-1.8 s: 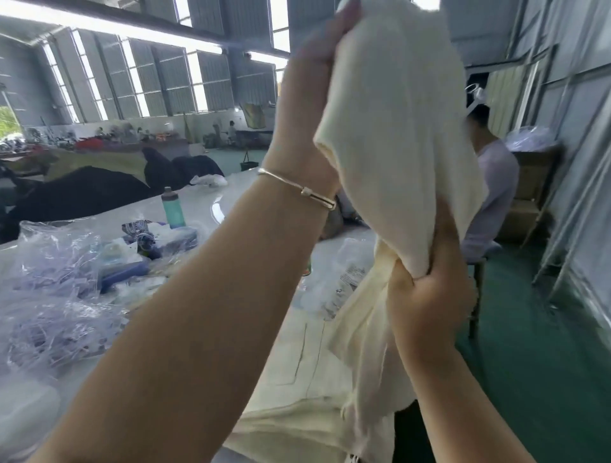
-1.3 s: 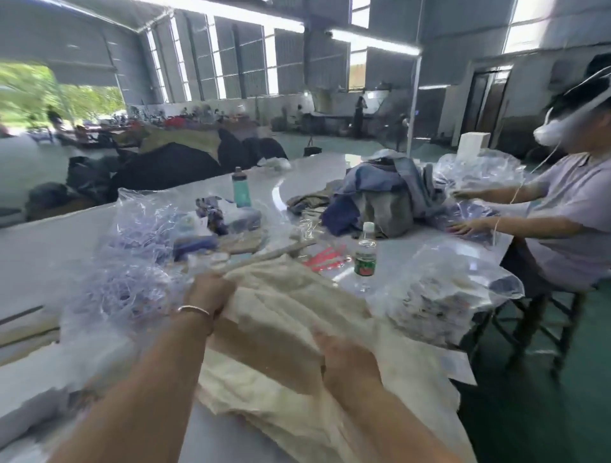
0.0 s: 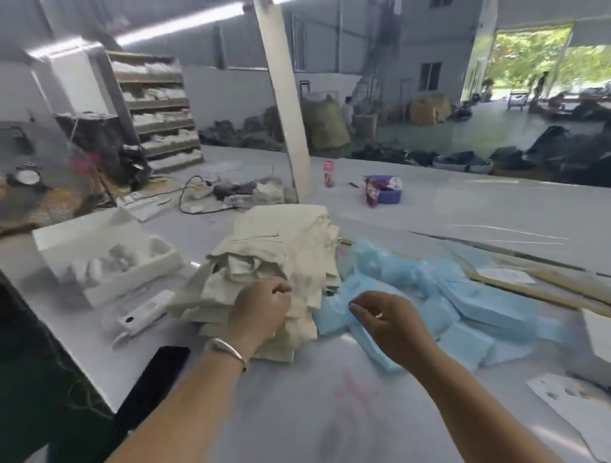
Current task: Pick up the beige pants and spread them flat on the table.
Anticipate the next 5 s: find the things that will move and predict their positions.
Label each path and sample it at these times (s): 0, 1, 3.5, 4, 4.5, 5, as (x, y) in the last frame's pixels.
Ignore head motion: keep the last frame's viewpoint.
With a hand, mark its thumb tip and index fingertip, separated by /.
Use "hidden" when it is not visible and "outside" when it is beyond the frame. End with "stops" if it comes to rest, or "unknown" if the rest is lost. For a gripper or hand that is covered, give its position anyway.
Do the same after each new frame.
beige pants: (272, 243) (255, 239) hidden outside hidden hidden
left hand: (287, 295)/(293, 292) (256, 274)/(274, 274) unknown
right hand: (351, 308)/(349, 314) (282, 232)/(282, 229) unknown

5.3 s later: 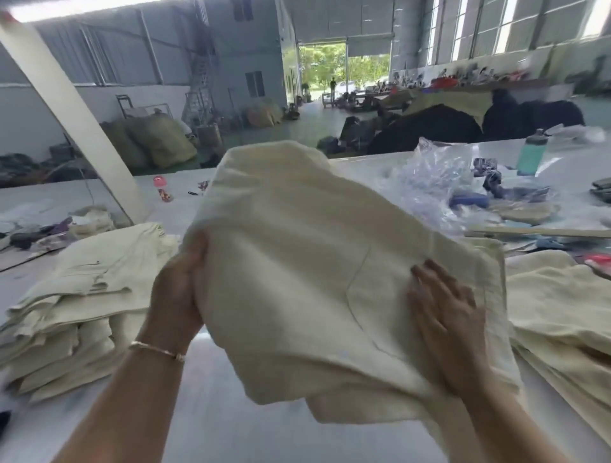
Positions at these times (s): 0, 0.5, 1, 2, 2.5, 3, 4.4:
beige pants: (344, 286) (294, 382) (284, 386) (319, 368) (330, 345) (338, 344) (258, 287)
left hand: (205, 233)/(229, 231) (216, 383)/(221, 374) (219, 380)/(228, 375) (335, 323)/(332, 341) (371, 317)/(373, 311) (386, 317)/(380, 315) (243, 288)/(248, 292)
right hand: (413, 291)/(412, 268) (359, 375)/(414, 355) (367, 372)/(394, 351) (413, 342)/(411, 324) (388, 315)/(385, 318) (389, 321)/(380, 328) (270, 273)/(267, 270)

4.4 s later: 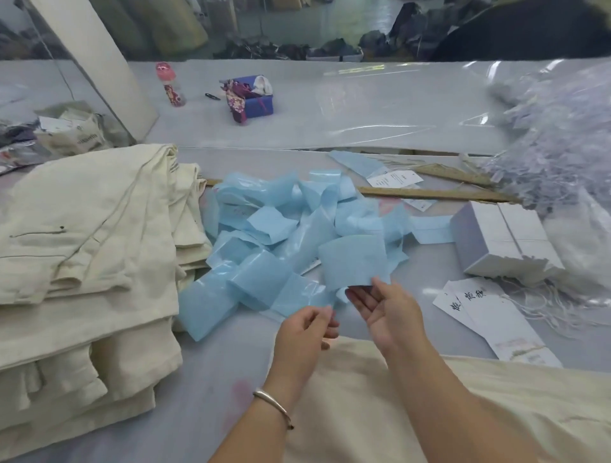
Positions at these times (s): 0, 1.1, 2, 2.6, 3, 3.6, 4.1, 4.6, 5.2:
blue strip of white labels: (353, 260) (367, 275) (396, 348) (396, 304) (427, 292) (468, 296) stops
blue label backing strip: hidden hidden hidden hidden (318, 242) (315, 231) (332, 256) (343, 285) (352, 295)
small white size sticker: hidden hidden hidden hidden hidden hidden (326, 237) (332, 265) (340, 283)
left hand: (327, 307)/(336, 316) (388, 335)/(424, 303) (354, 378)/(365, 318) (361, 307)/(369, 309) (345, 284)/(353, 266) (313, 244)/(298, 224) (347, 289)/(339, 257) (328, 243)/(334, 260) (338, 244)/(351, 258)
right hand: (370, 278)/(367, 272) (385, 303)/(381, 286) (464, 298)/(434, 278) (414, 296)/(391, 280) (466, 263)/(452, 290) (369, 279)/(375, 265) (349, 242)/(340, 259) (349, 270)/(356, 255) (348, 263)/(352, 260)

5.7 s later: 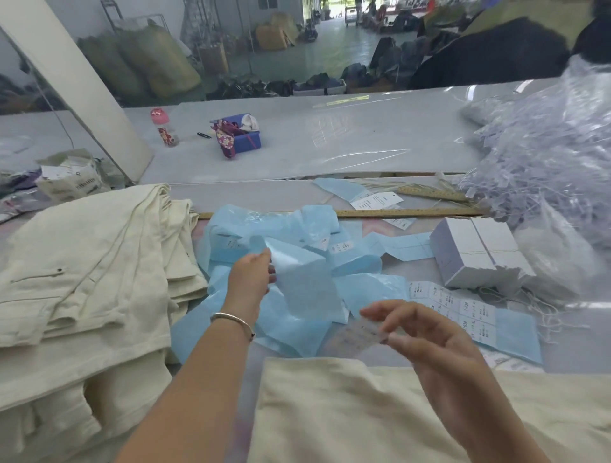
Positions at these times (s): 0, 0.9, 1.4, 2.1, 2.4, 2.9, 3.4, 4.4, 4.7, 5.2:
blue strip of white labels: (458, 313) (463, 315) (431, 304) (397, 291) stops
blue label backing strip: (304, 279) (334, 279) stops
small white size sticker: (355, 339) (512, 357) (470, 322) (461, 302) (449, 300) (477, 287) (485, 285) outside outside outside
white paper hang tag: (511, 363) (511, 363) (511, 363) (465, 325) (470, 328) (518, 318) (575, 341) outside outside outside
left hand: (268, 248)/(275, 258) (502, 361)/(506, 355) (480, 363)/(480, 335) (490, 359)/(463, 308) (480, 357)/(451, 306) (508, 347)/(491, 292) (550, 353)/(480, 287) outside outside outside
right hand: (385, 353)/(387, 344) (541, 348)/(554, 338) (493, 332)/(480, 319) (453, 326)/(472, 299) (469, 324)/(474, 304) (521, 295)/(512, 301) (569, 317)/(562, 304) outside outside outside

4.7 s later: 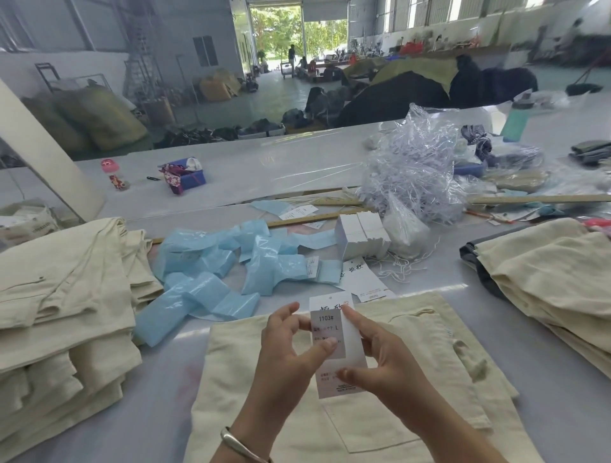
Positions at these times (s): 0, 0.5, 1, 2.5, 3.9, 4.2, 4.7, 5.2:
small white size sticker: (328, 333) (334, 334) (336, 330) (349, 320) (327, 369) (330, 380) (323, 377) (381, 355)
white paper hang tag: (339, 346) (339, 341) (342, 335) (354, 309) (328, 364) (330, 377) (321, 375) (384, 351)
thin white tag string: hidden hidden hidden (419, 283) (356, 286) (321, 322) (330, 329) (367, 310)
left hand: (337, 340)/(323, 332) (342, 343)/(328, 332) (349, 340)/(286, 281) (338, 294)/(330, 319) (315, 319)/(316, 321) (320, 326)/(323, 325) (306, 323)/(325, 331) (355, 320)/(360, 327)
right hand: (340, 378)/(343, 305) (342, 373)/(343, 302) (341, 366)/(344, 297) (419, 287)/(419, 286) (359, 285)/(356, 290) (321, 324)/(331, 341) (325, 331)/(324, 346) (376, 322)/(375, 302)

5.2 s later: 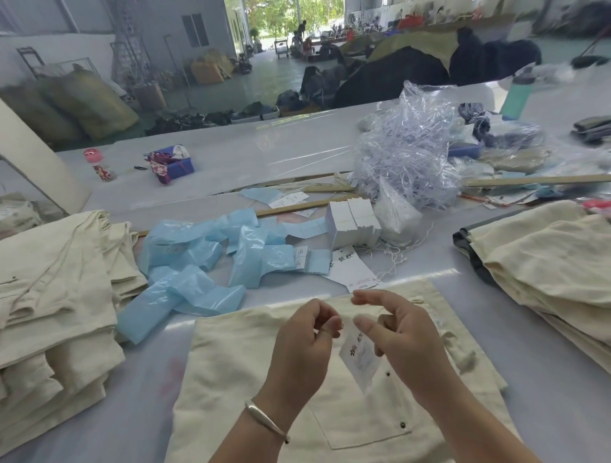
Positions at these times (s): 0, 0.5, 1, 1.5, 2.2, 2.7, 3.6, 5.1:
beige pants: (344, 391) (344, 391) (340, 360) (330, 363) (324, 368) stops
small white size sticker: (359, 355) (451, 331) hidden hidden hidden hidden hidden hidden
white paper hang tag: (359, 353) (453, 328) (469, 310) (481, 296) (492, 300) stops
thin white tag string: (346, 307) (464, 262) (415, 301) (408, 294) (413, 295) (425, 290) (430, 279) hidden
left hand: (334, 318)/(338, 326) (409, 302)/(412, 304) (410, 303)/(406, 305) (403, 291)/(411, 296) (397, 281)/(403, 283) (416, 280)/(421, 283) (425, 277)/(426, 281) (292, 344)/(296, 342)
right hand: (354, 319)/(353, 299) (465, 256)/(472, 260) (422, 294)/(425, 290) (420, 298)/(418, 303) (448, 296)/(443, 281) (432, 288)/(432, 291) (435, 281)/(437, 277) (346, 333)/(343, 299)

